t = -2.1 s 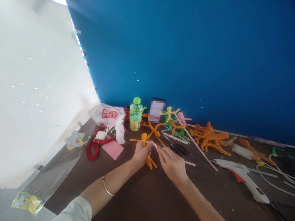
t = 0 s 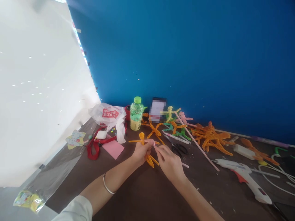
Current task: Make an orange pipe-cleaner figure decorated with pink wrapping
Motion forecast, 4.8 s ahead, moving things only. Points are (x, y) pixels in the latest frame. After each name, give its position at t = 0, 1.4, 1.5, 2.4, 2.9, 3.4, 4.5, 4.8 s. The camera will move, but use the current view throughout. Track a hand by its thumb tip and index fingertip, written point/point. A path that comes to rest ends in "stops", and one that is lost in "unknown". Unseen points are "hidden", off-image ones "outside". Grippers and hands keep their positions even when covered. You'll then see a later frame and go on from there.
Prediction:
left hand: (154, 140)/(153, 144) (154, 140)/(155, 143) (154, 140)/(155, 143) (154, 141)/(154, 143) (158, 142)/(156, 146) (158, 142)/(155, 144) (157, 144)/(152, 144) (160, 148)/(157, 146)
right hand: (159, 150)/(155, 148) (165, 150)/(158, 146) (167, 150)/(158, 146) (161, 151)/(156, 149) (168, 144)/(163, 144) (163, 146)/(159, 146) (168, 145)/(162, 145) (168, 143)/(163, 143)

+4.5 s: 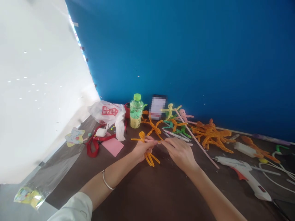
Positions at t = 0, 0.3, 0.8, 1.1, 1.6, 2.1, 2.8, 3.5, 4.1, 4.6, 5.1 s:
left hand: (157, 142)/(152, 141) (160, 145)/(157, 143) (157, 141)/(155, 140) (154, 139)/(152, 138) (159, 146)/(156, 144) (157, 142)/(153, 140) (156, 142)/(156, 143) (157, 141)/(156, 142) (156, 141)/(158, 144) (158, 141)/(159, 143) (155, 140)/(155, 141)
right hand: (168, 143)/(162, 143) (168, 141)/(163, 141) (164, 144)/(161, 147) (165, 146)/(157, 144) (169, 142)/(164, 143) (166, 146)/(160, 146) (168, 148)/(160, 148) (162, 146)/(159, 147) (165, 146)/(160, 145) (164, 141)/(162, 143) (161, 143)/(160, 143)

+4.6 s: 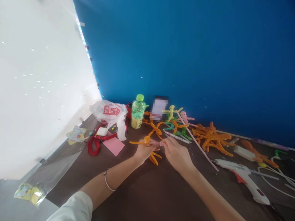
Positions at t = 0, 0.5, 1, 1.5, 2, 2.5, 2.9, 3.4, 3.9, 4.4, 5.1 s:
pink pipe cleaner: (161, 144) (159, 144) (162, 144) (158, 139) (162, 146) (158, 141) (156, 139) (161, 145) (163, 146) (162, 144) (158, 142)
left hand: (160, 142)/(160, 144) (156, 141)/(156, 142) (158, 141)/(158, 142) (154, 138)/(156, 140) (160, 145)/(157, 146) (157, 140)/(157, 142) (154, 138)/(154, 139) (157, 142)/(154, 145) (161, 146)/(159, 148) (159, 143)/(158, 145) (159, 143)/(158, 145)
right hand: (165, 142)/(163, 144) (163, 143)/(161, 144) (162, 141)/(160, 142) (160, 145)/(156, 141) (166, 143)/(162, 144) (162, 139)/(162, 143) (157, 145)/(154, 143) (164, 144)/(161, 145) (165, 141)/(163, 145) (166, 139)/(165, 142) (162, 141)/(159, 144)

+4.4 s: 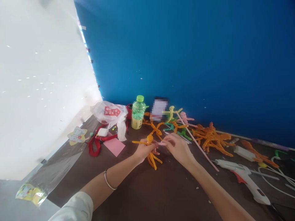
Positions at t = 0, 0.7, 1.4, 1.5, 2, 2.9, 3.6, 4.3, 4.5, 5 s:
orange pipe-cleaner figure: (150, 152) (151, 153) (150, 152) (150, 154) (153, 157) (152, 152) (153, 159) (152, 154) (154, 153) (154, 153)
pink pipe cleaner: (162, 144) (158, 143) (161, 142) (164, 146) (164, 150) (161, 139) (169, 151) (159, 145) (162, 142) (162, 139)
left hand: (159, 143)/(158, 145) (159, 144)/(158, 145) (159, 144)/(157, 145) (160, 146)/(159, 148) (165, 150)/(163, 152) (158, 141)/(158, 144) (164, 152)/(162, 155) (160, 144)/(159, 146) (160, 143)/(161, 144) (158, 142)/(158, 145)
right hand: (166, 139)/(165, 143) (162, 141)/(159, 145) (164, 143)/(163, 145) (166, 144)/(165, 147) (164, 144)/(165, 147) (161, 147)/(157, 143) (166, 149)/(166, 152) (161, 144)/(159, 148) (164, 143)/(161, 146) (164, 147)/(161, 144)

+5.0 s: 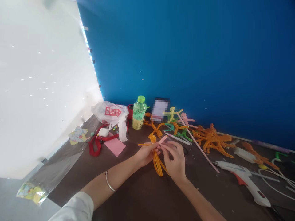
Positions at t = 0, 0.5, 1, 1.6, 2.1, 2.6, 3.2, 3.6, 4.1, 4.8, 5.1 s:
orange pipe-cleaner figure: (155, 153) (153, 157) (153, 162) (154, 159) (155, 160) stops
pink pipe cleaner: (163, 140) (166, 149) (171, 166) (169, 156) (167, 158) (170, 157) (166, 152) (170, 153) (175, 161) (166, 156) (165, 155)
left hand: (158, 142)/(159, 146) (160, 149)/(158, 150) (164, 160)/(161, 161) (165, 152)/(162, 154) (166, 154)/(163, 157) (167, 152)/(164, 155) (161, 148)/(163, 153) (162, 147)/(163, 152) (165, 153)/(166, 158) (164, 150)/(162, 158) (164, 150)/(160, 157)
right hand: (164, 148)/(161, 145) (166, 149)/(163, 151) (169, 158)/(168, 164) (166, 150)/(164, 151) (164, 155)/(164, 156) (164, 154)/(164, 154) (169, 156)/(163, 153) (167, 151)/(163, 154) (167, 154)/(171, 161) (165, 155)/(169, 163) (166, 157)/(166, 159)

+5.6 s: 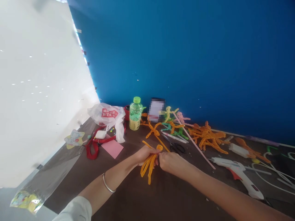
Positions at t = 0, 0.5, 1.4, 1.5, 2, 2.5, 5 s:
orange pipe-cleaner figure: (153, 160) (155, 157) (152, 158) (152, 158) (158, 155) (158, 155) (149, 146)
pink pipe cleaner: (165, 155) (168, 156) (168, 160) (165, 157) (168, 149) (171, 150) (158, 139)
left hand: (160, 149)/(157, 157) (160, 147)/(160, 153) (160, 148)/(156, 156) (159, 148)/(156, 155) (161, 149)/(163, 151) (161, 148)/(162, 152) (149, 140)/(151, 138)
right hand: (164, 158)/(163, 163) (162, 148)/(164, 157) (164, 157)/(159, 156) (165, 159)/(158, 156) (174, 148)/(169, 147) (178, 152)/(177, 151) unknown

